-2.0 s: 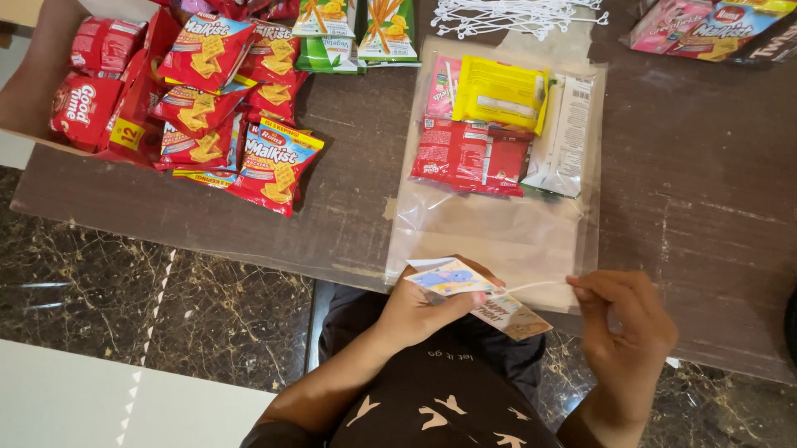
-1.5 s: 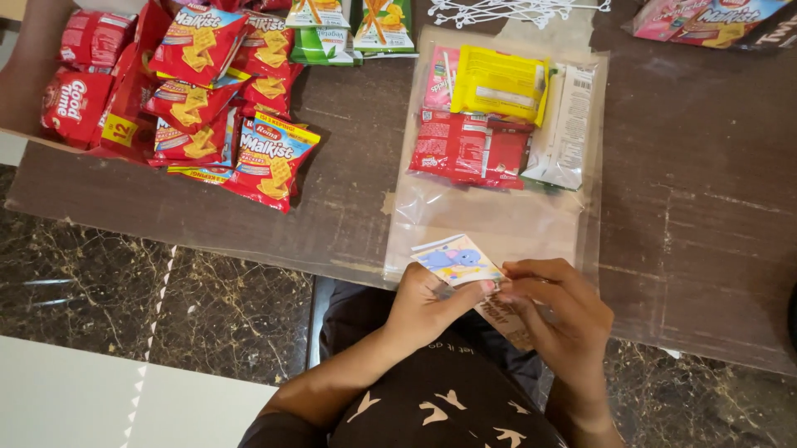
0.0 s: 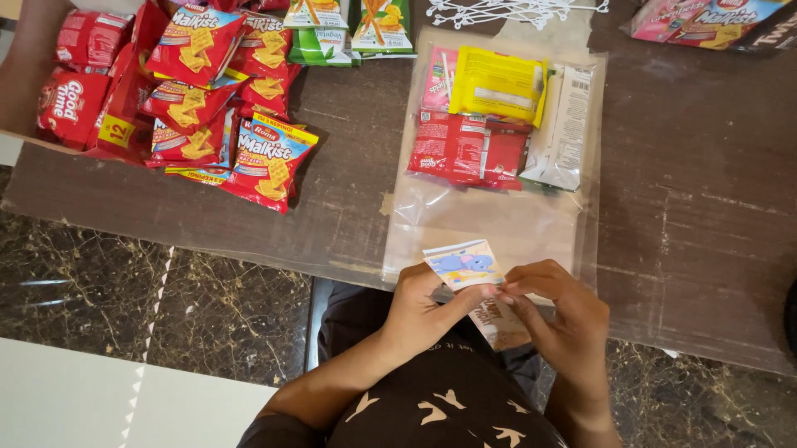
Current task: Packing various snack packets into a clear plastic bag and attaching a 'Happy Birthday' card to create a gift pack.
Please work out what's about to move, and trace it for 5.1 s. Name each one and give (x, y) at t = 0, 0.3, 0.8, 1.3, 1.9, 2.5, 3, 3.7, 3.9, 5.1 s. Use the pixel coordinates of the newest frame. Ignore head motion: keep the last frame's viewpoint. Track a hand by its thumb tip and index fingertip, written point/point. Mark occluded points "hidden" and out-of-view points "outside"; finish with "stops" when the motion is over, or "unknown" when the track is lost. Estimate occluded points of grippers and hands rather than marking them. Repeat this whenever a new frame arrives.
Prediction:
Happy Birthday card: (482, 290) (480, 286) (480, 282) (483, 282) (490, 331) (461, 283) (467, 288) (468, 288) (457, 281) (453, 280)
white plastic string handle: hidden hidden hidden hidden hidden (506, 285) (525, 267) (552, 263) (544, 267) (550, 275)
left hand: (490, 291)/(487, 275) (488, 288)/(488, 273) (489, 289)/(483, 263) (492, 296)/(491, 273) (485, 317)/(494, 313) (471, 294)/(468, 275) (482, 298)/(478, 275) (488, 299)/(488, 284) (477, 289)/(473, 282) (475, 282)/(452, 252)
right hand: (503, 297)/(508, 289) (502, 296)/(507, 288) (506, 289)/(516, 291) (511, 297)/(531, 277) (505, 345)/(526, 331) (489, 301)/(502, 296) (502, 296)/(507, 295) (499, 293)/(502, 294) (481, 291)/(485, 288) (484, 294)/(490, 291)

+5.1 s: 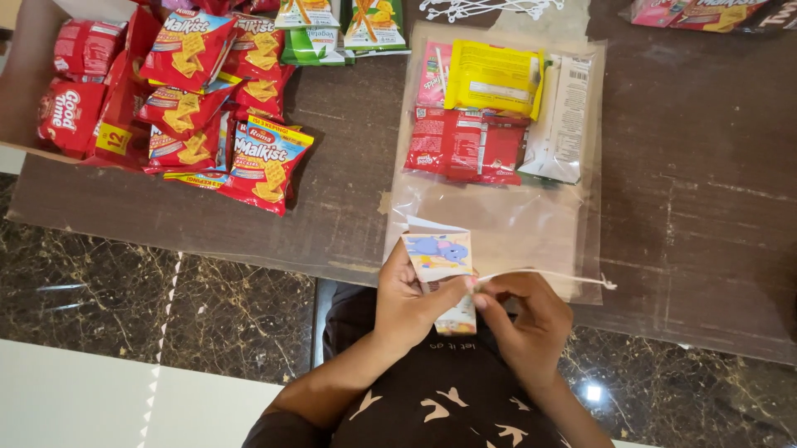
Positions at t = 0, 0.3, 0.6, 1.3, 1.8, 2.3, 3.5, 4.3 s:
Happy Birthday card: (448, 279) (462, 282) (471, 278) (474, 277) (476, 277) (481, 278) (490, 283) (496, 289)
left hand: (470, 281)/(447, 251) (468, 275)/(462, 243) (476, 280)/(478, 253) (478, 277)/(480, 257) (480, 280)/(484, 259) (484, 283)/(489, 263) (487, 289)/(481, 288) (495, 296)/(485, 292)
right hand: (479, 292)/(486, 290) (490, 286)/(501, 271) (497, 281)/(498, 279) (504, 281)/(503, 275) (506, 277)/(504, 275) (511, 278)/(511, 279) (523, 280)/(528, 279) (532, 278)/(540, 282)

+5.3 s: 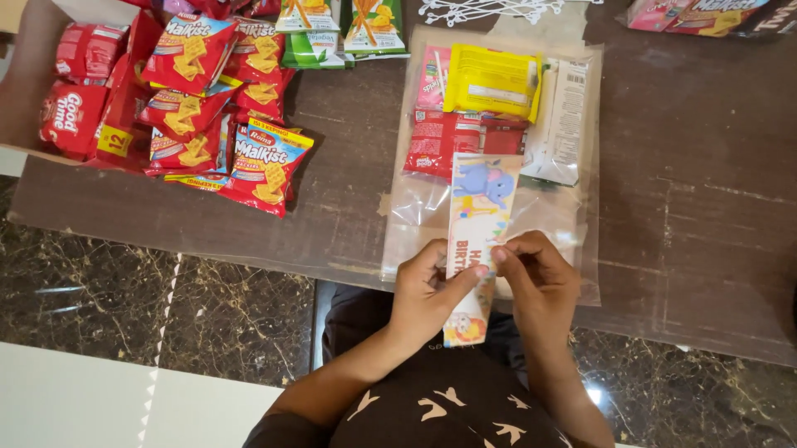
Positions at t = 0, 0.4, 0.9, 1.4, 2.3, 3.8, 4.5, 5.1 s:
Happy Birthday card: (476, 251) (475, 244) (480, 229) (487, 218) (490, 207) (422, 208) (401, 203) (431, 210)
white plastic string handle: (548, 234) (544, 222) (532, 212) (528, 207) (528, 201) (479, 167) (463, 157) (490, 177)
left hand: (483, 269)/(471, 259) (474, 260)/(464, 268) (478, 255)/(459, 266) (480, 242)/(463, 253) (482, 235)/(470, 247) (441, 223)/(435, 224) (422, 218)/(421, 216) (457, 241)/(432, 212)
right hand: (499, 248)/(503, 252) (485, 251)/(490, 247) (488, 250)/(496, 245) (490, 243)/(495, 240) (488, 241)/(495, 239) (474, 254)/(478, 258) (469, 255)/(474, 252) (521, 222)/(526, 215)

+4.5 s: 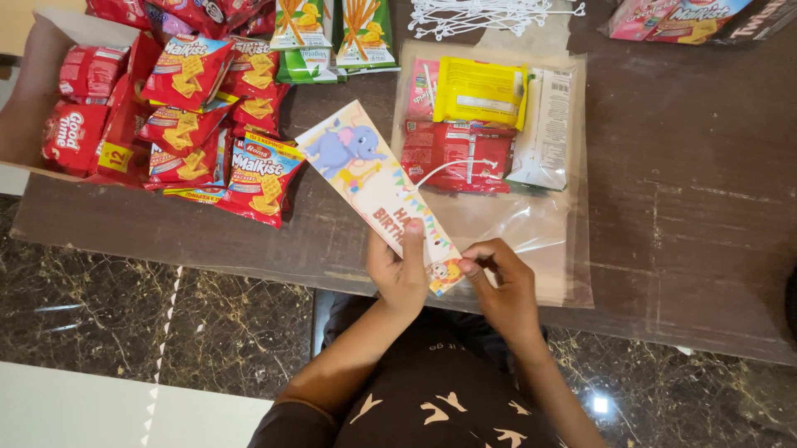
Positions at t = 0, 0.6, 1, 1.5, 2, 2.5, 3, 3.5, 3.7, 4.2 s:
Happy Birthday card: (392, 209) (420, 215) (418, 213) (431, 232) (439, 235) (458, 237) (461, 238) (455, 231) stops
white plastic string handle: (451, 163) (479, 182) (479, 186) (520, 181) (524, 188) (534, 187) (545, 198) (527, 182) stops
left hand: (412, 223)/(411, 221) (445, 244)/(421, 216) (462, 269)/(430, 211) (466, 270)/(438, 231) (465, 265)/(439, 243) (477, 260)/(451, 255) (478, 263)/(457, 246) stops
right hand: (460, 259)/(465, 256) (510, 225)/(514, 219) (482, 249)/(485, 234) (499, 262)/(506, 244) (495, 261)/(486, 247) (493, 255)/(498, 242) (497, 259)/(494, 250) (493, 265)/(488, 248) (495, 262)/(488, 250) (491, 266)/(485, 254)

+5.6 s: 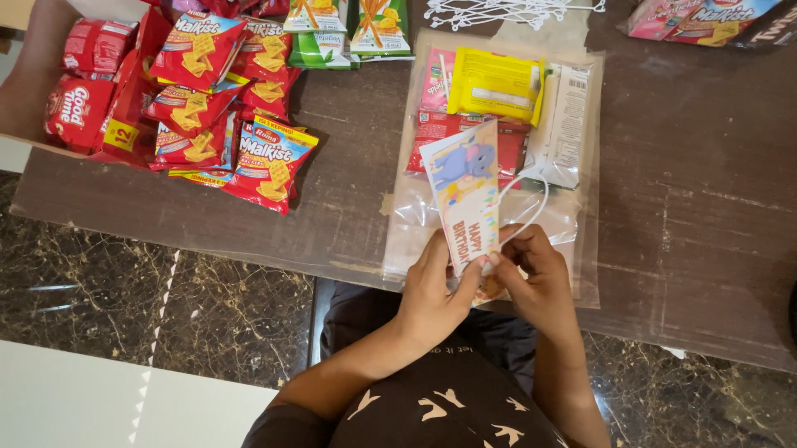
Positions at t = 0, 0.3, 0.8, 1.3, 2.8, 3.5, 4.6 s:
Happy Birthday card: (471, 224) (479, 229) (479, 234) (473, 231) (638, 210) stops
white plastic string handle: (539, 178) (543, 187) (546, 193) (547, 189) (690, 210) stops
left hand: (481, 261)/(463, 227) (478, 254)/(466, 236) (478, 249)/(464, 233) (482, 257)/(463, 237) (426, 294)/(414, 240) (391, 266)/(396, 258) (485, 295)/(479, 248)
right hand: (493, 257)/(497, 239) (492, 255)/(496, 244) (489, 247)/(487, 241) (489, 253)/(487, 245) (656, 249)/(703, 234) (567, 278)/(559, 270) (554, 255)/(566, 258)

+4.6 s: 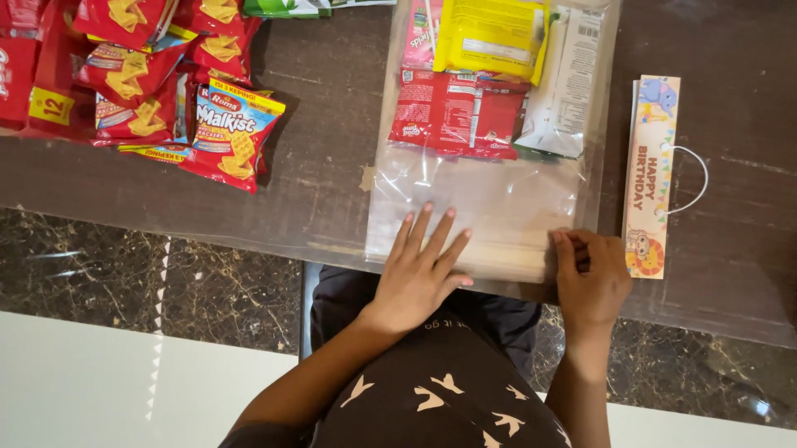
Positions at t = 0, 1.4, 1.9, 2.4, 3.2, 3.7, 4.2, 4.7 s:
left hand: (477, 279)/(472, 229) (477, 282)/(467, 239) (476, 284)/(468, 238) (475, 285)/(476, 242) (430, 269)/(433, 234) (385, 264)/(395, 231) (364, 259)/(376, 230) (357, 253)/(363, 229)
right hand: (555, 232)/(568, 235) (530, 268)/(508, 248) (572, 268)/(557, 256) (580, 269)/(559, 250) (583, 268)/(556, 254) (584, 275)/(556, 253) (574, 268)/(556, 255) (571, 270)/(555, 254)

